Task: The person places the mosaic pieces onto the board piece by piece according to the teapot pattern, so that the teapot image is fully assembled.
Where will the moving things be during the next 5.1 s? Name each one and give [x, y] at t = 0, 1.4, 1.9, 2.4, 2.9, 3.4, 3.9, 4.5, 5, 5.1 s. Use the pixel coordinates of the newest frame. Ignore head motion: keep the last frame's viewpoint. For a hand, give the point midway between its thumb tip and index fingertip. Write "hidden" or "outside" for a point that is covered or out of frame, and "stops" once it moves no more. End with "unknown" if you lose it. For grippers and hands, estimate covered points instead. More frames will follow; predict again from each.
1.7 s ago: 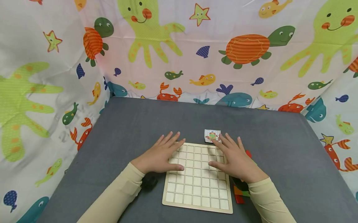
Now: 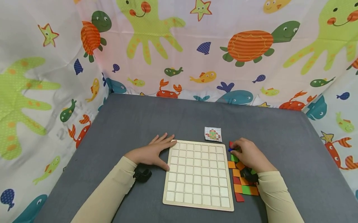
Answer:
blue semicircle tile: [231, 150] [200, 146] [197, 147] stops
right hand: [230, 151] [200, 148] [198, 148] [198, 148] [199, 149] [210, 146] [221, 153] [228, 163] stops

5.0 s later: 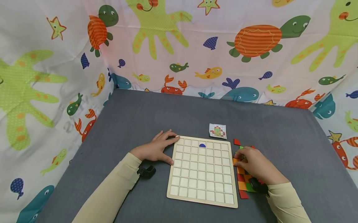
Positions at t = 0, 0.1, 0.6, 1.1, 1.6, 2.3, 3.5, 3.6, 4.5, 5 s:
orange square tile: [236, 162] [236, 162] [229, 153] [212, 149] [203, 150] stops
red quarter-circle tile: [237, 142] [237, 142] [237, 142] [237, 142] [237, 142] [237, 142] [237, 140] [237, 140] [228, 144] [217, 147]
right hand: [234, 162] [234, 161] [229, 153] [213, 149] [206, 150] [205, 152] [235, 141] [235, 140] [227, 145] [217, 149]

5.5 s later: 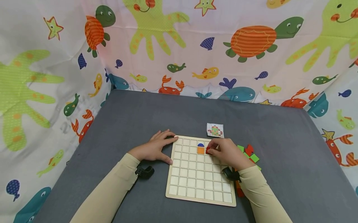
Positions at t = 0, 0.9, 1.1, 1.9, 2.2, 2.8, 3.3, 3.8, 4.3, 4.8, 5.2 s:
red quarter-circle tile: [248, 152] [248, 152] [248, 151] [248, 150] [248, 150] [247, 148] [247, 147] [247, 148] [241, 143] [216, 145] [201, 146]
right hand: [208, 151] [210, 149] [217, 146] [243, 146] [245, 149] [245, 148] [244, 148] [245, 149] [237, 145] [217, 144] [204, 145]

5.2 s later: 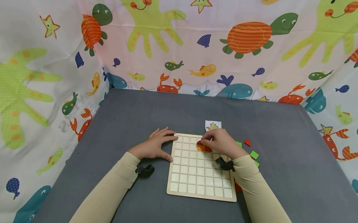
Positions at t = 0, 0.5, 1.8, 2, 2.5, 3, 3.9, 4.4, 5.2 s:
red quarter-circle tile: [200, 143] [193, 146] stops
green square tile: [239, 144] [239, 144] [239, 144] [239, 144] [238, 144] [238, 144] [236, 143] [222, 145] [208, 155]
right hand: [202, 142] [195, 145] [195, 147] [199, 146] [222, 145] [235, 143] [237, 143] [225, 146] [212, 155]

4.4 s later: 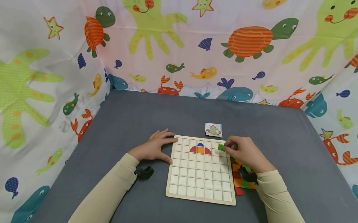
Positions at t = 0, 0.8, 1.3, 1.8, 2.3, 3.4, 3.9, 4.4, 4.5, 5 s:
green square tile: [222, 147] [208, 157] stops
green square tile: hidden hidden hidden hidden hidden [234, 153] [233, 153] [232, 152] [229, 152] [215, 152]
right hand: [224, 148] [211, 157] [211, 159] [210, 159] [213, 157] [233, 154] [233, 154] [230, 151] [228, 151] [216, 150]

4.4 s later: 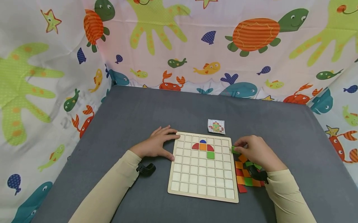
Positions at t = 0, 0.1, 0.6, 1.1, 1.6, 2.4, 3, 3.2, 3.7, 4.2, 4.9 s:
green square tile: [235, 150] [232, 149] [218, 149] [205, 152] [203, 153] stops
right hand: [233, 149] [231, 148] [219, 148] [206, 151] [204, 152] [203, 152] [204, 153] [204, 154] [210, 152] [226, 147] [244, 150]

